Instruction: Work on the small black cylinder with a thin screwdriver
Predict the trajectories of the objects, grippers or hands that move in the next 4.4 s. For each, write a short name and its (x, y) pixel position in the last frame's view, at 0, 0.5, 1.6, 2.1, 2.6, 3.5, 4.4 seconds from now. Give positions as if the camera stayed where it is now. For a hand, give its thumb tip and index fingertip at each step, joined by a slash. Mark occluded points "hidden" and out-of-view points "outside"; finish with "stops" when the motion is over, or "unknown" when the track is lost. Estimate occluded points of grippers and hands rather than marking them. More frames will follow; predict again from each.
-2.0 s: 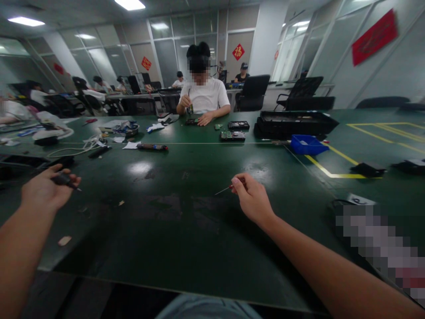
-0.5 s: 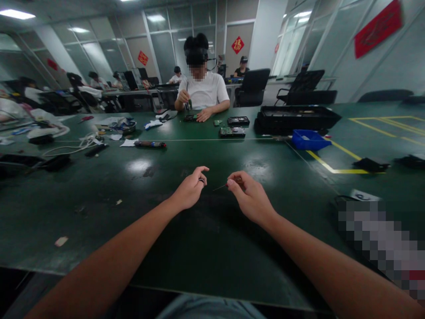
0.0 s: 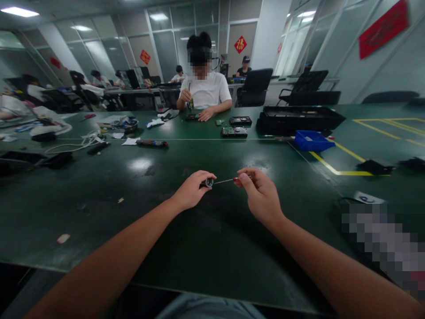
right hand: (241, 174)/(238, 174) (239, 174)/(236, 173) (247, 168)/(241, 172) (239, 171)/(237, 174) (237, 173)/(235, 175) (242, 172)/(239, 175) (241, 173)/(239, 175)

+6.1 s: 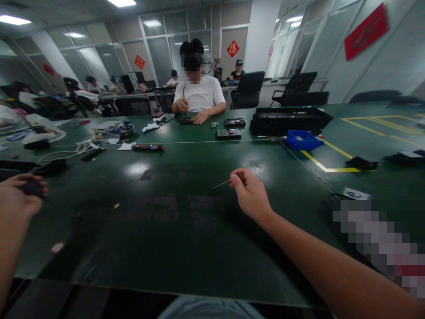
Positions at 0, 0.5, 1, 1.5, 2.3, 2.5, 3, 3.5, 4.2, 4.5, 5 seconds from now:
small black cylinder with silver rim: hidden hidden (49, 188) (121, 171) (195, 177) (197, 182) (202, 185) (204, 184) stops

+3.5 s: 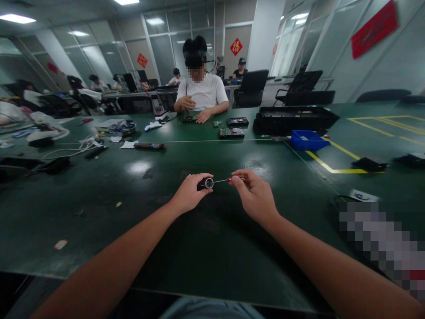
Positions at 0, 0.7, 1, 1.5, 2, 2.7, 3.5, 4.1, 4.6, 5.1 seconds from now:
small black cylinder with silver rim: (207, 183) (207, 184) (208, 184) (208, 185) (208, 185) (207, 184) (208, 186) (207, 185) (205, 183) (209, 194)
small metal connector insert: hidden hidden hidden hidden hidden hidden (212, 186) (217, 192) (215, 191) (195, 188)
left hand: (211, 189)/(214, 178) (212, 190)/(215, 180) (213, 190)/(215, 180) (213, 191)/(216, 180) (212, 191)/(215, 180) (211, 190)/(214, 179) (212, 193)/(216, 181) (211, 193)/(213, 181) (214, 186)/(211, 181) (216, 195)/(216, 191)
right hand: (234, 176)/(232, 176) (230, 179)/(227, 183) (236, 174)/(233, 175) (242, 169)/(238, 174) (232, 174)/(235, 184) (233, 176)/(232, 176) (238, 171)/(235, 175) stops

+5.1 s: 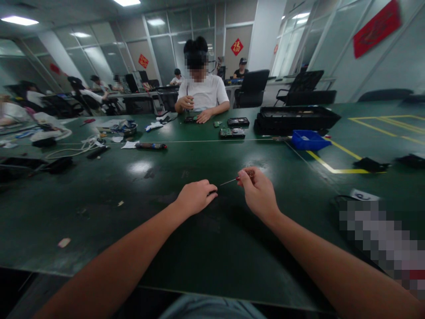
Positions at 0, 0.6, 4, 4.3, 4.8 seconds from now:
small black cylinder with silver rim: (210, 193) (170, 168) hidden hidden hidden
small black cylinder with silver rim: hidden hidden hidden (68, 177) (149, 164)
small metal connector insert: (197, 188) (173, 184) hidden hidden hidden
left hand: (217, 194)/(217, 191) (174, 154)/(174, 159) unknown

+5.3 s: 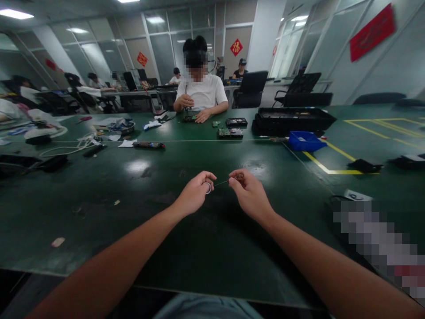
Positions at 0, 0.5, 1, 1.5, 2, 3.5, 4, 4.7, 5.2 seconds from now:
right hand: (231, 177)/(229, 178) (235, 174)/(233, 176) (234, 174)/(231, 174) (231, 173)/(234, 181) (229, 181)/(227, 180) (232, 172)/(233, 179) (232, 176)/(229, 183) (243, 167)/(239, 173) (232, 175)/(231, 176)

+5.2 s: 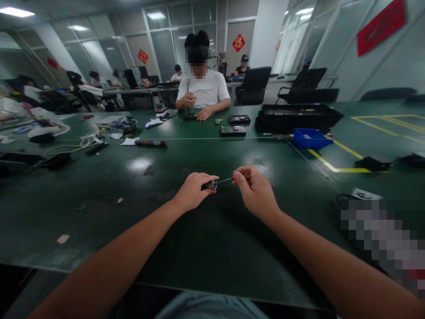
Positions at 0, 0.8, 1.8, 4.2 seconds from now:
small black cylinder with silver rim: (211, 184) (207, 176) (204, 178) hidden
left hand: (215, 191)/(220, 179) (211, 181)/(212, 169) (212, 177)/(211, 175) (58, 175)/(63, 169)

